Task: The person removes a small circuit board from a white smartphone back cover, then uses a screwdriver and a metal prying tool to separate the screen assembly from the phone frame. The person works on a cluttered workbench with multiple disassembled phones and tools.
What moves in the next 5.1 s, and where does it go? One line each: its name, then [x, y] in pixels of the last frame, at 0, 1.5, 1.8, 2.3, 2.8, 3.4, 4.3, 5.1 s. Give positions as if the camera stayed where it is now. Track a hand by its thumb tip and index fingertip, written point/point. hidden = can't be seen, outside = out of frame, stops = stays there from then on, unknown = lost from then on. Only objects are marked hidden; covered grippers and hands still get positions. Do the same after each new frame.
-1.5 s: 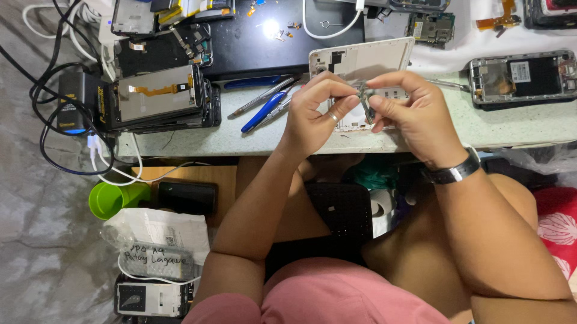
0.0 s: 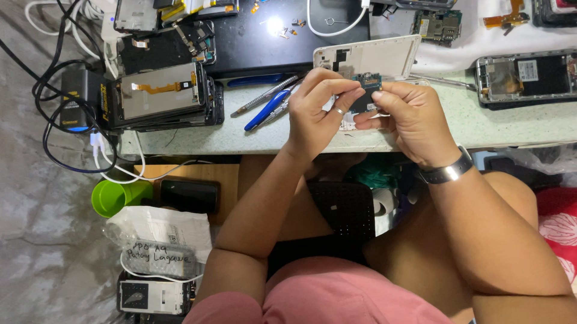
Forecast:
blue circuit board: [365, 94] [361, 81] [360, 81] [352, 83] [347, 81] [344, 80] [366, 97] [373, 111]
left hand: [361, 91]/[354, 84] [352, 98]/[356, 85] [343, 101]/[344, 94] [335, 99]/[336, 95] [328, 93]/[331, 88] [324, 92]/[327, 85] [347, 91]/[350, 80] [360, 94]/[362, 89]
right hand: [379, 94]/[363, 90] [368, 103]/[364, 74] [360, 104]/[360, 74] [351, 106]/[353, 77] [347, 104]/[348, 77] [346, 100]/[346, 73] [386, 86]/[373, 89] [371, 99]/[367, 92]

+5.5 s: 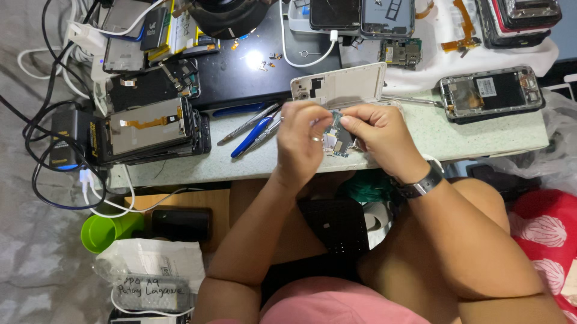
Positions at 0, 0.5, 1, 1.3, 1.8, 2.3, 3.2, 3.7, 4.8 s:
blue circuit board: [339, 136] [337, 126] [340, 112] [342, 106] [344, 101] [347, 104] [321, 102] [327, 106] [329, 102]
left hand: [330, 116]/[326, 112] [304, 112]/[298, 101] [256, 51]/[251, 47] [251, 46]/[254, 39] [333, 123]/[331, 100] [336, 126]/[336, 107] [318, 119]/[319, 109] [312, 112]/[320, 111] [326, 119]/[326, 101]
right hand: [343, 121]/[335, 118] [347, 111]/[338, 111] [356, 101]/[344, 97] [359, 100]/[345, 96] [365, 97]/[352, 93] [364, 100]/[352, 97] [335, 132]/[326, 107] [353, 110]/[352, 101] [343, 116]/[344, 98]

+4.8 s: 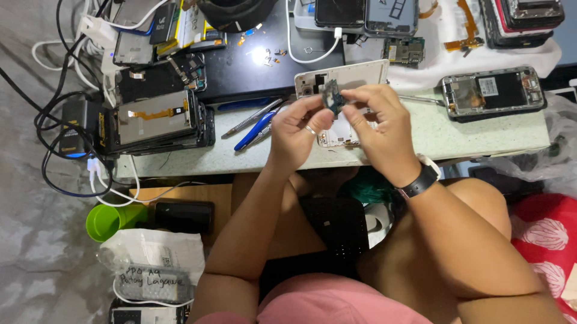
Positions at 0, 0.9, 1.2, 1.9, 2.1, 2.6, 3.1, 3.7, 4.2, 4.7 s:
blue circuit board: [332, 97] [351, 95] [351, 95] [423, 46] [420, 43] [417, 46] [411, 50] [414, 51] [414, 52] [428, 47]
green circuit board with metal slots: [404, 50] [404, 50] [404, 50] [404, 50] [404, 50] [404, 50] [404, 50] [413, 56] [413, 57] [426, 53]
left hand: [329, 114]/[329, 96] [336, 117]/[332, 91] [336, 117]/[332, 95] [341, 120]/[341, 109] [343, 123]/[343, 113] [345, 123]/[344, 115] [347, 124]/[345, 116] [347, 125]/[346, 118] [347, 125]/[347, 118] [334, 116]/[331, 111]
right hand: [345, 110]/[347, 92] [364, 100]/[355, 92] [363, 100]/[359, 95] [435, 45]/[442, 26] [429, 44]/[436, 26] [419, 51]/[429, 29] [408, 74]/[428, 16] [408, 74]/[433, 24] [411, 75]/[431, 34] [426, 71]/[449, 25]

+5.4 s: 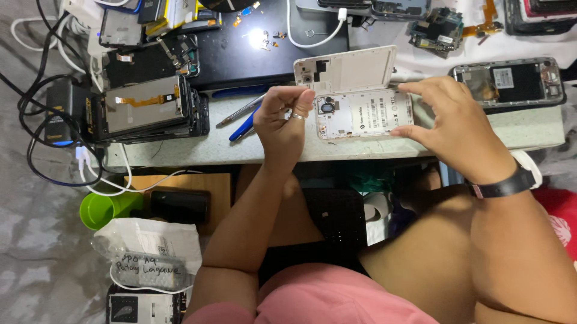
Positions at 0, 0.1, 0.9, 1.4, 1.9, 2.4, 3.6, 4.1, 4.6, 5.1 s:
white smartphone body: [364, 114] [364, 114] [366, 119] [369, 121] [374, 116] [370, 112] [311, 46] [304, 44] [310, 46] [300, 48]
white phone back cover: [345, 71] [345, 71] [345, 71] [345, 71] [345, 71] [345, 71] [351, 90] [526, 47] [519, 81] [509, 82]
left hand: [310, 93]/[306, 93] [309, 94]/[306, 92] [317, 100]/[314, 94] [308, 101]/[305, 97] [312, 101]/[310, 96] [327, 112]/[322, 89] [281, 101]/[266, 96] stops
right hand: [395, 134]/[402, 90] [394, 134]/[401, 90] [393, 140]/[388, 96] [394, 146]/[386, 98] [394, 140]/[396, 94] [399, 115]/[400, 97] [389, 71]/[393, 72] outside outside [558, 47]/[552, 51]

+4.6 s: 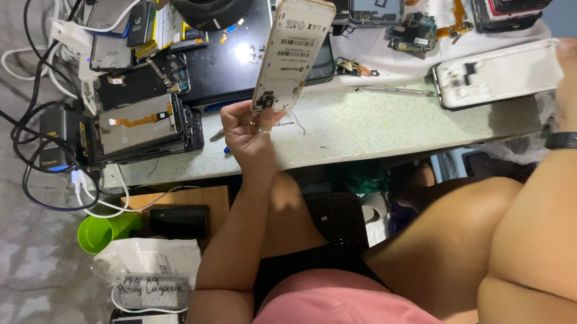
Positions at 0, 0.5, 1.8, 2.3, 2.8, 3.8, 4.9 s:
white smartphone body: [292, 54] [282, 57] [272, 54] [295, 55] [339, 87] [349, 104] [347, 68]
white phone back cover: [498, 74] [488, 75] [486, 82] stops
left hand: [270, 108]/[255, 106] [265, 108]/[251, 104] [260, 109]/[244, 107] [274, 112]/[257, 106] [292, 118]/[289, 109] [302, 123]/[291, 97] [323, 128]/[315, 115]
right hand: [560, 43]/[550, 43] [531, 39]/[527, 43] [297, 146]/[297, 138] [350, 53]/[364, 66] [391, 76]/[382, 82] [392, 94]/[397, 99] [392, 78]/[372, 73]

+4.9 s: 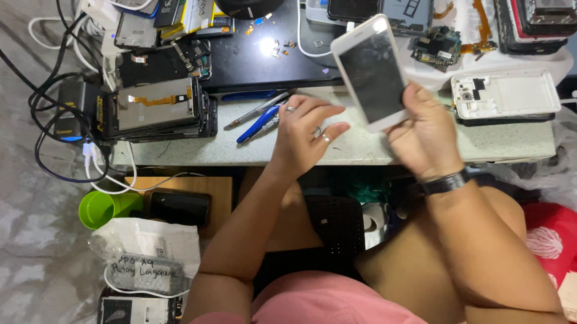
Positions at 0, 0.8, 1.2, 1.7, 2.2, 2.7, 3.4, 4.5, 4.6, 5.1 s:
blue circuit board: [436, 45] [436, 45] [436, 45] [436, 45] [436, 45] [436, 45] [443, 40] [512, 48] [512, 90] [513, 239]
white smartphone body: [372, 74] [378, 78] [374, 77] [372, 79] [372, 84] [361, 81] [362, 77] [365, 82] [366, 82] [370, 78]
left hand: [343, 129]/[337, 114] [344, 106]/[347, 86] [340, 104]/[343, 85] [339, 105]/[341, 89] [345, 113]/[352, 91] [340, 114]/[342, 96] [341, 111]/[345, 93] [343, 114]/[347, 95] [344, 114]/[348, 95] [349, 112]/[350, 93]
right hand: [415, 88]/[396, 81] [396, 105]/[390, 92] [391, 105]/[391, 94] [388, 106]/[390, 97] [391, 107]/[394, 99] [460, 69]/[459, 55] [439, 60]/[473, 36] [523, 83]/[532, 84] [536, 104]/[542, 108] [524, 230]/[521, 242]

